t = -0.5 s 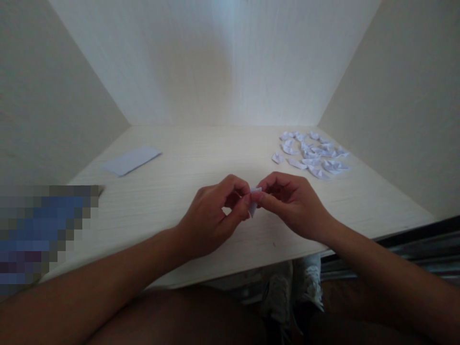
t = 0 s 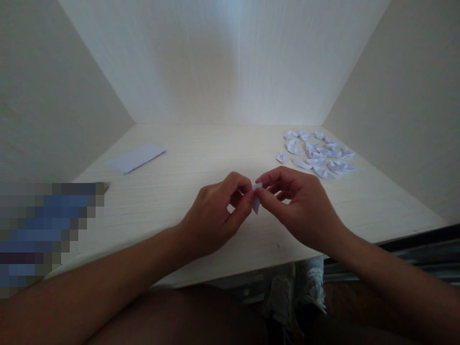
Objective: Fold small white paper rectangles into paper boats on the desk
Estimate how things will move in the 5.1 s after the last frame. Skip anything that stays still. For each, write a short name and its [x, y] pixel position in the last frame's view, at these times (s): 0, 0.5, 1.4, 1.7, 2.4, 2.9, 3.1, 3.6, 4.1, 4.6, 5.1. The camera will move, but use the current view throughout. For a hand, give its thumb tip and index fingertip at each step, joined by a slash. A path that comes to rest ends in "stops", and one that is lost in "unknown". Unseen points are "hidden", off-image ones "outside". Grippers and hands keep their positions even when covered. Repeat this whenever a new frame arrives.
small folded white paper: [257, 197] [255, 188] [257, 198] [258, 202] [260, 204] [260, 207] [262, 209] [261, 210] [263, 212] [261, 208] [263, 213]
left hand: [254, 196]/[250, 198] [254, 193]/[250, 195] [256, 194]/[252, 198] [257, 197]/[253, 200] [259, 199]/[255, 203] [261, 203]/[256, 205] [262, 202]/[258, 207] [264, 201]/[259, 205] [263, 208]/[259, 209] [262, 204]/[257, 207] [263, 210]/[260, 212]
right hand: [255, 192]/[256, 190] [254, 189]/[258, 184] [264, 197]/[254, 191] [266, 203]/[257, 193] [268, 204]/[258, 201] [268, 206]/[260, 206] [269, 207]/[264, 201] [271, 206]/[263, 207] [268, 201]/[266, 203] [260, 203]/[268, 193] [262, 210]/[268, 196]

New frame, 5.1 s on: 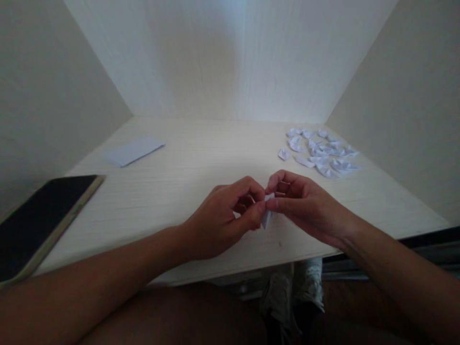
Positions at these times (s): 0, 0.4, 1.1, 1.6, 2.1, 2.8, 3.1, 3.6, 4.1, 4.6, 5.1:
small folded white paper: [267, 211] [268, 210] [267, 209] [263, 216] [260, 197] [262, 185] [260, 182] [260, 181] [258, 186] [262, 193] [261, 196]
left hand: [267, 207]/[263, 210] [268, 204]/[263, 208] [267, 193]/[265, 199] [265, 197]/[268, 209] [253, 182]/[258, 191] [247, 171]/[258, 182] [246, 170]/[261, 179] [246, 169]/[260, 178] [247, 170]/[263, 183] [251, 175]/[261, 186] [255, 179]/[270, 192]
right hand: [266, 207]/[272, 193] [268, 200]/[270, 191] [267, 204]/[269, 203] [266, 208]/[270, 199] [278, 226]/[275, 193] [285, 206]/[273, 177] [277, 204]/[270, 175] [278, 202]/[276, 179] [272, 201]/[272, 190] [271, 215]/[269, 192] [271, 215]/[264, 188]

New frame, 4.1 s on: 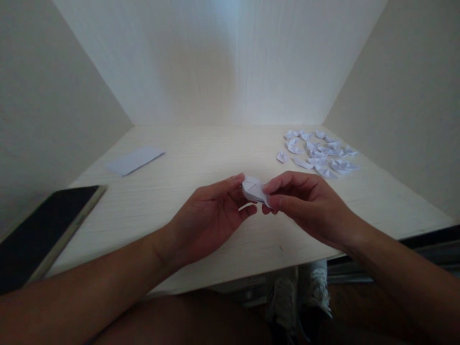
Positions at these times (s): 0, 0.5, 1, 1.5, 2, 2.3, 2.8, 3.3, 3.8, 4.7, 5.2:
small folded white paper: [254, 191] [259, 197] [258, 200] [255, 197] [250, 185] [255, 182] [254, 182] [253, 179] [252, 181] [254, 183] [256, 186]
left hand: [244, 175]/[259, 187] [248, 180]/[258, 191] [252, 184]/[267, 196] [249, 180]/[259, 189] [241, 173]/[250, 180] [241, 173]/[255, 177] [241, 173]/[253, 175] [239, 173]/[252, 175] [240, 172]/[253, 176] [240, 172]/[252, 178] [244, 177]/[257, 179]
right hand: [269, 205]/[268, 194] [269, 220]/[265, 197] [269, 219]/[260, 193] [270, 211]/[266, 201] [271, 205]/[259, 202] [274, 201]/[264, 200] [276, 200]/[268, 198] [274, 199]/[267, 198] [273, 198]/[267, 197] [271, 195]/[273, 184] [269, 187]/[270, 178]

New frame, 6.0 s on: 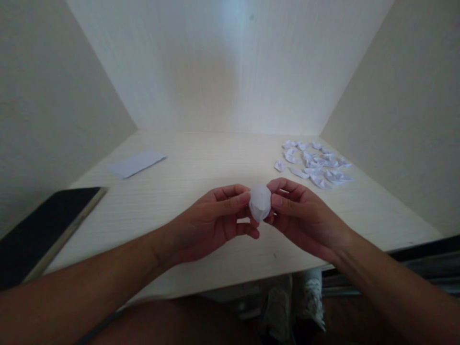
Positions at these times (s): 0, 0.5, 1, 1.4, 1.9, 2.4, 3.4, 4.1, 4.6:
small folded white paper: [259, 202] [261, 204] [268, 218] [266, 219] [265, 214] [264, 209] stops
left hand: [250, 195]/[256, 202] [253, 197]/[261, 206] [262, 208]/[263, 209] [266, 215]/[265, 212] [261, 216]/[263, 213] [256, 212]/[253, 205] [251, 209]/[247, 207] [249, 207]/[240, 214] [250, 209]/[233, 211]
right hand: [270, 202]/[269, 192] [267, 199]/[267, 194] [272, 207]/[271, 200] [271, 227]/[269, 221] [266, 222]/[269, 220] [260, 217]/[262, 214] [265, 215]/[264, 215] [262, 216]/[266, 208] [262, 215]/[259, 211]

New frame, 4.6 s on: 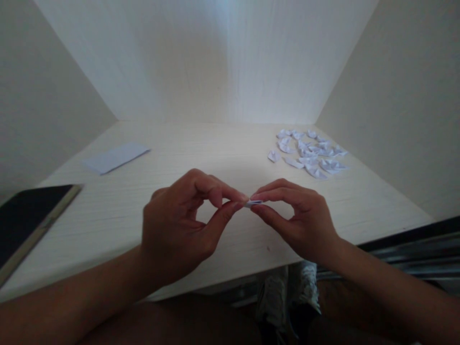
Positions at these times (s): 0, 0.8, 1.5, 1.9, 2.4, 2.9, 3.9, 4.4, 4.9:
small folded white paper: [252, 203] [243, 203] [239, 207] [242, 201] [245, 190] [245, 193] [244, 189] [248, 193] [247, 196]
left hand: [240, 203]/[219, 206] [240, 196]/[220, 185] [237, 201]/[229, 189] [235, 198]/[233, 192] [240, 195]/[236, 192] [242, 200]/[236, 198] [241, 196]/[235, 190] [243, 201]/[239, 192] [244, 205]/[243, 189]
right hand: [253, 208]/[250, 205] [253, 202]/[254, 208] [246, 206]/[254, 221] [249, 205]/[252, 219] [251, 188]/[251, 205] [245, 190]/[250, 207] [243, 199]/[246, 212] [240, 203]/[242, 214] [237, 205]/[237, 220]

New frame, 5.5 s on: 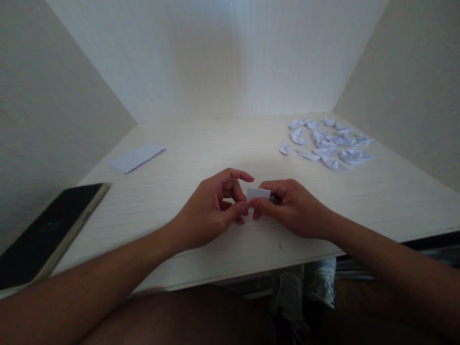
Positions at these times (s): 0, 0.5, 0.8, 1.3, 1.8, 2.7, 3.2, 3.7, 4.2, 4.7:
small folded white paper: [258, 196] [263, 189] [260, 194] [261, 206] [262, 201] [257, 202] [255, 194] [252, 211] [253, 216] [255, 218]
left hand: [255, 206]/[253, 183] [254, 196]/[250, 213] [255, 196]/[250, 214] [256, 206]/[243, 223] [256, 205]/[250, 217] [252, 203]/[253, 207] [253, 194]/[253, 184] [253, 207]/[256, 202] [249, 207]/[255, 207] [250, 215]/[251, 214]
right hand: [250, 204]/[256, 218] [252, 193]/[257, 212] [260, 187]/[256, 214] [257, 195]/[263, 213] [260, 193]/[264, 212] [252, 211]/[247, 213] [249, 197]/[250, 204] [257, 212]/[257, 207] [259, 213]/[255, 209] [262, 213]/[260, 216]

